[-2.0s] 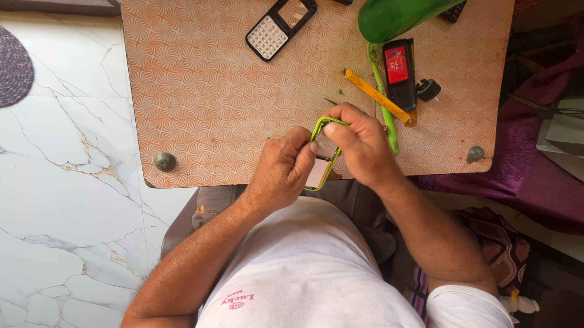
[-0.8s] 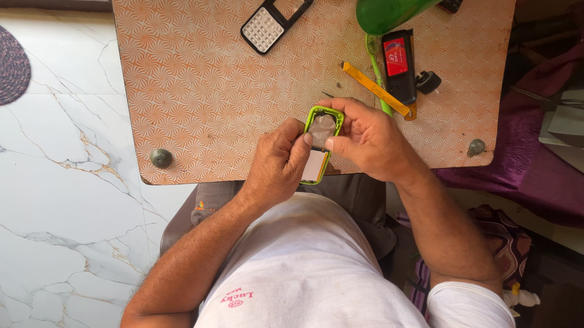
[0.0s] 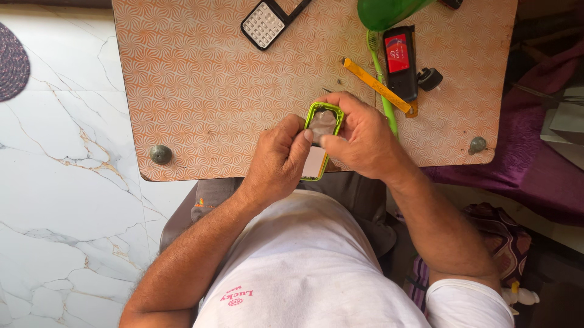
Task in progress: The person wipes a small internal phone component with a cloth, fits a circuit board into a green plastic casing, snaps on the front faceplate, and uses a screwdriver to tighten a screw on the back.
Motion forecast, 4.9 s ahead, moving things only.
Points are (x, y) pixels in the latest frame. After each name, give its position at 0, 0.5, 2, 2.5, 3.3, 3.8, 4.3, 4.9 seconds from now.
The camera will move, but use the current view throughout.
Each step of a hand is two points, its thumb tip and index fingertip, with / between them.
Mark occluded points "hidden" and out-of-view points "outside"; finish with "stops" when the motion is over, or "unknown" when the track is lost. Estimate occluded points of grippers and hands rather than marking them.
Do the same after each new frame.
green phone casing with circuit board and screen: (318, 141) (320, 141) (314, 126) (320, 129) (321, 132) (319, 136) (315, 132) (310, 125)
left hand: (309, 132)/(305, 139) (312, 136)/(315, 131) (300, 128)/(318, 105) (305, 132)/(320, 112) (310, 135)/(322, 113) (308, 131)/(324, 121) (307, 127)/(324, 122) (299, 120)/(315, 105)
right hand: (321, 139)/(311, 106) (331, 120)/(317, 104) (322, 143)/(340, 112) (318, 118)/(319, 88) (320, 121)/(321, 102) (323, 109)/(317, 104) (327, 100)/(322, 99) (324, 111)/(322, 82)

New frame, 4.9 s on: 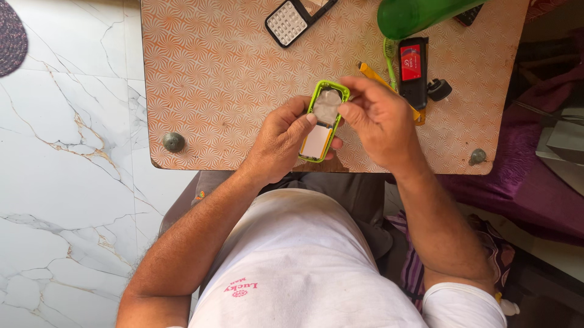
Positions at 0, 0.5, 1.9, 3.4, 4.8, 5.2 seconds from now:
left hand: (313, 115)/(328, 103) (310, 108)/(327, 101) (305, 103)/(328, 101) (310, 104)/(326, 97) (323, 116)/(335, 102) (323, 114)/(336, 104)
right hand: (339, 107)/(339, 80) (325, 160)/(328, 137) (347, 126)/(345, 122) (319, 147)/(326, 128) (342, 99)/(350, 80) (345, 111)/(344, 81)

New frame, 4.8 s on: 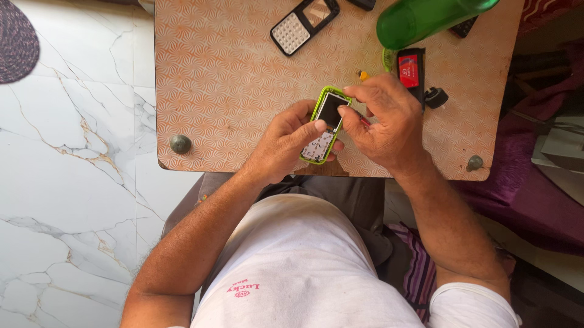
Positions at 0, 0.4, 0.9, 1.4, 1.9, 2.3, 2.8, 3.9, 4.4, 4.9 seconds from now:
green phone casing with circuit board and screen: (326, 125) (327, 127) (327, 130) (324, 133) (324, 134) (323, 135) (323, 135) (315, 132) (291, 119) (295, 121)
black phone faceplate with keypad: (305, 23) (305, 23) (305, 23) (305, 23) (305, 23) (305, 23) (305, 23) (305, 23) (314, 9) (318, 48)
left hand: (322, 122)/(334, 110) (322, 121)/(335, 112) (323, 121)/(337, 114) (320, 122)/(336, 113) (322, 123)/(338, 116) (322, 124)/(337, 117) (322, 124)/(336, 116) (322, 125)/(332, 112) (293, 112)/(296, 97) (299, 113)/(304, 96)
right hand: (340, 106)/(348, 88) (344, 118)/(342, 90) (352, 111)/(346, 92) (352, 114)/(344, 96) (350, 118)/(342, 98) (344, 118)/(338, 100) (346, 118)/(338, 100) (340, 63)/(341, 53) (292, 42)/outside (318, 67)/(327, 63)

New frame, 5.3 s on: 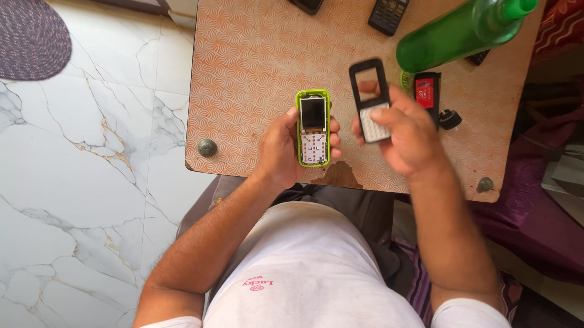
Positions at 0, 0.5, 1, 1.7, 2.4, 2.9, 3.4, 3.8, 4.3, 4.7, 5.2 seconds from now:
green phone casing with circuit board and screen: (313, 128) (318, 125) (322, 129) (328, 129) (326, 129) (323, 131) (324, 131) (328, 133) stops
black phone faceplate with keypad: (370, 100) (367, 105) (363, 111) (368, 118) (411, 129) (411, 141) (409, 143) (405, 144) (408, 142) stops
left hand: (291, 109)/(324, 110) (294, 113)/(322, 104) (307, 129)/(327, 107) (312, 132)/(327, 111) (310, 140)/(323, 107) (308, 143)/(322, 110) (310, 145)/(321, 116) (319, 152)/(325, 116) stops
right hand: (375, 109)/(360, 87) (389, 114)/(360, 91) (382, 137)/(359, 108) (380, 149)/(360, 120) (394, 169)/(387, 123) (389, 180)/(389, 132) (383, 180)/(389, 132) (376, 176)/(387, 130) (379, 174)/(391, 130) (392, 176)/(396, 131) (389, 180)/(395, 135)

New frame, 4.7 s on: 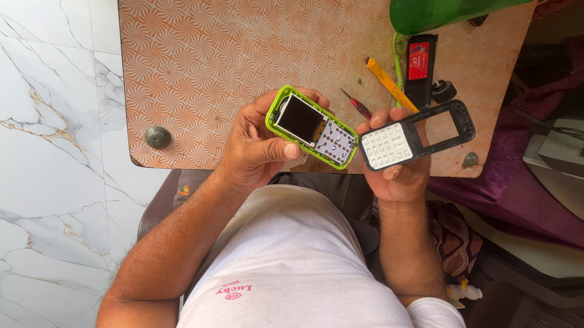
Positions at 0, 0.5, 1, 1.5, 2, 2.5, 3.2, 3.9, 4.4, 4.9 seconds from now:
black phone faceplate with keypad: (416, 136) (416, 142) (420, 147) (415, 143) (405, 146) (380, 138) (327, 128) stops
left hand: (296, 153)/(311, 101) (298, 154)/(310, 102) (299, 154)/(311, 101) (302, 157)/(315, 102) (307, 160)/(316, 103) (313, 162)/(320, 104) (316, 158)/(325, 103) (316, 156)/(325, 103) (314, 152)/(323, 97) (318, 153)/(330, 99)
right hand: (388, 177)/(395, 117) (383, 182)/(394, 123) (375, 181)/(397, 123) (371, 178)/(392, 122) (360, 178)/(379, 123) (353, 171)/(369, 124) (321, 162)/(337, 110) (328, 169)/(343, 112) (333, 170)/(346, 113) (332, 165)/(345, 112)

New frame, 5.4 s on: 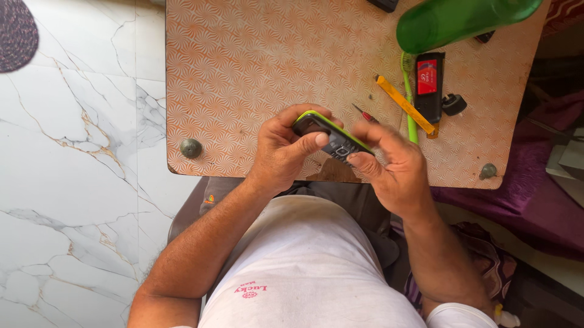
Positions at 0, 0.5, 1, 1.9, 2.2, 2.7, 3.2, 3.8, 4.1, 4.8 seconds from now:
green phone casing with circuit board and screen: (332, 135) (351, 145) stops
black phone faceplate with keypad: (330, 140) (350, 151) (348, 145) (345, 148) (346, 147) (349, 147) (350, 145) (349, 146) stops
left hand: (324, 139)/(327, 114) (335, 151)/(340, 131) (343, 155)/(341, 127) (349, 157)/(346, 134) (351, 153)/(348, 134) (351, 154)/(346, 136) (347, 149)/(342, 132) (347, 152)/(339, 132) (350, 154)/(340, 133) (344, 158)/(340, 127)
right hand: (346, 156)/(352, 126) (364, 160)/(368, 141) (359, 151)/(363, 133) (351, 155)/(356, 137) (350, 153)/(354, 136) (349, 154)/(352, 138) (363, 152)/(356, 135) (355, 153)/(357, 133) (354, 153)/(356, 134) (372, 153)/(369, 138)

